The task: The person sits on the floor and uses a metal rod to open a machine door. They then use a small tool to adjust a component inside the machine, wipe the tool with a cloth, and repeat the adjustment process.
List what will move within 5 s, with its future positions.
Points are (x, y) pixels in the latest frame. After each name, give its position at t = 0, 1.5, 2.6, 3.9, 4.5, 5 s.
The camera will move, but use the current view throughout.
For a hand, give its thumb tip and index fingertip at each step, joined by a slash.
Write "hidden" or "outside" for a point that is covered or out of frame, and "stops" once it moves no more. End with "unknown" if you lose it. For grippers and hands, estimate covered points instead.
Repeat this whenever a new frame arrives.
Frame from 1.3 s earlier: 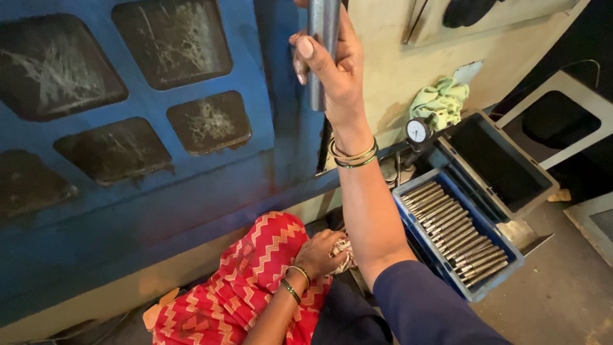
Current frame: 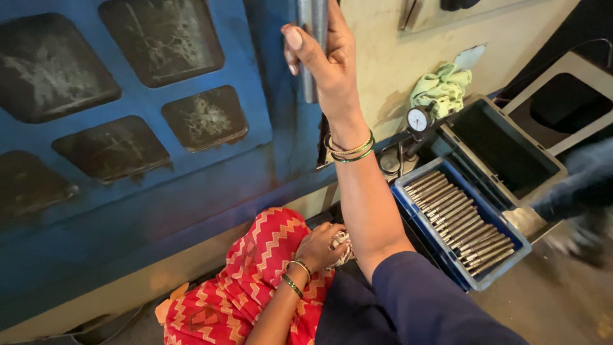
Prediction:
blue sliding machine door with windows and steel handle: (153, 103) (151, 105) (159, 99) (99, 121) stops
crumpled floral patterned rag: (342, 247) (341, 246) (342, 244) (344, 244) (334, 242) (336, 233)
left hand: (345, 245)/(344, 229) (346, 245)/(344, 228) (345, 243)/(342, 226) (343, 242)/(341, 228) (333, 244)/(333, 229) (339, 235)/(342, 232)
right hand: (294, 34)/(295, 9) (291, 35)/(289, 11) (296, 31)/(295, 22) outside unknown

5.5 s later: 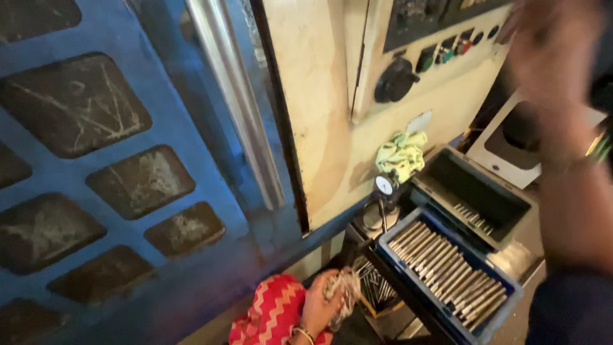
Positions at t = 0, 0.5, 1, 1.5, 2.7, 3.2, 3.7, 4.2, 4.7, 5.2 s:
blue sliding machine door with windows and steel handle: (129, 233) (129, 233) (208, 195) (188, 193) (200, 185) (185, 193) (168, 201) (170, 203) (153, 219) (141, 224)
crumpled floral patterned rag: (344, 290) (386, 270) (490, 192) (429, 193) (434, 201) stops
short steel rod: hidden hidden hidden hidden (446, 242) (461, 224) (417, 219) (421, 210) (395, 226) (378, 235)
left hand: (342, 289)/(337, 272) (383, 275)/(366, 237) (302, 142)/(268, 117) (293, 136)/(283, 123) (289, 141)/(280, 145) unknown

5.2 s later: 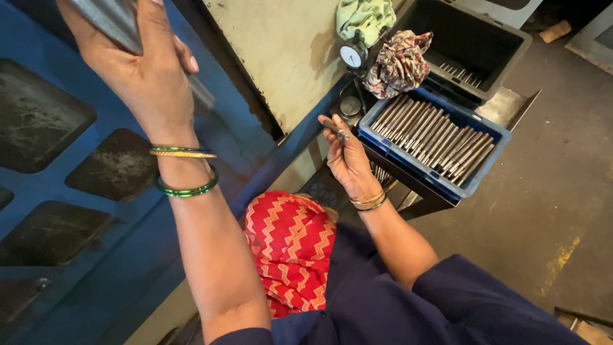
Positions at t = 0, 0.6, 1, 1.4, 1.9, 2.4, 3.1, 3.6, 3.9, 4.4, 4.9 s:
blue sliding machine door with windows and steel handle: (56, 180) (44, 189) outside outside outside outside outside outside outside outside outside
short steel rod: (334, 128) (338, 134) (339, 143) (311, 172) (271, 206) (189, 221) (43, 144) (67, 152) (59, 154) outside (8, 148)
short steel rod: hidden hidden hidden hidden hidden outside outside (1, 164) outside outside outside
left hand: (153, 5)/outside outside (85, 53)/(53, 45) outside outside outside outside outside outside outside outside
right hand: (342, 117)/(325, 117) (346, 120)/(332, 116) (349, 127)/(334, 129) (309, 160)/(300, 158) (267, 216)/(262, 206) (173, 230)/(181, 228) (9, 138)/(28, 142) (35, 126)/(43, 139) (29, 134)/(48, 149) outside/(13, 150) (30, 160)/(34, 131)

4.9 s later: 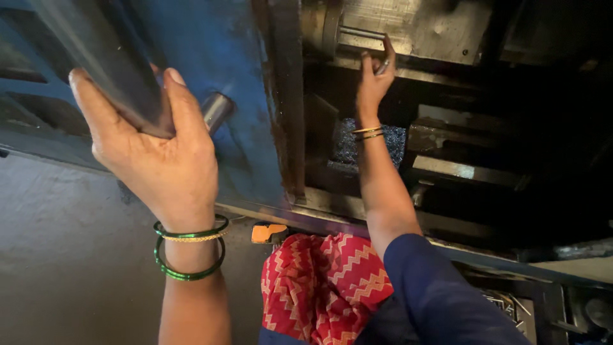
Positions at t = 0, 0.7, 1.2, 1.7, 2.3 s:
blue sliding machine door with windows and steel handle: (57, 101) (55, 89) stops
short steel rod: (381, 68) (366, 56) stops
left hand: (169, 94)/(86, 67) (169, 86)/(87, 63) stops
right hand: (363, 54)/(385, 38) (352, 52)/(363, 43) (352, 50)/(365, 40) (350, 51)/(367, 34) (350, 52)/(370, 31)

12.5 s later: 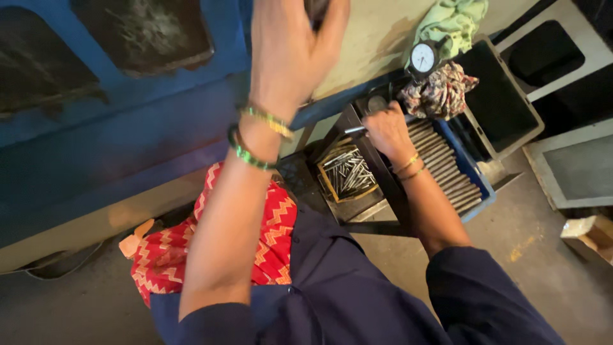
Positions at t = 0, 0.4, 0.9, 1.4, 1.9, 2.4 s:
blue sliding machine door with windows and steel handle: (105, 77) (117, 96) stops
short steel rod: (358, 129) (367, 119) (303, 182) (294, 185) (328, 155) (302, 167)
flat metal gauge plate with notch: hidden hidden (318, 184) (269, 178) (299, 166) (284, 184)
small dark metal gauge block: hidden hidden hidden (266, 189) (249, 190) (256, 188)
left hand: (340, 4)/outside (309, 144)/(311, 133) (314, 182)/(320, 172) (264, 178)/(274, 167) (260, 180)/(258, 179) (276, 189)/(265, 183)
right hand: (369, 132)/(372, 132) (381, 119)/(380, 118) (318, 180)/(302, 173) (285, 194)/(290, 181) (308, 167)/(312, 169) (287, 181)/(298, 182)

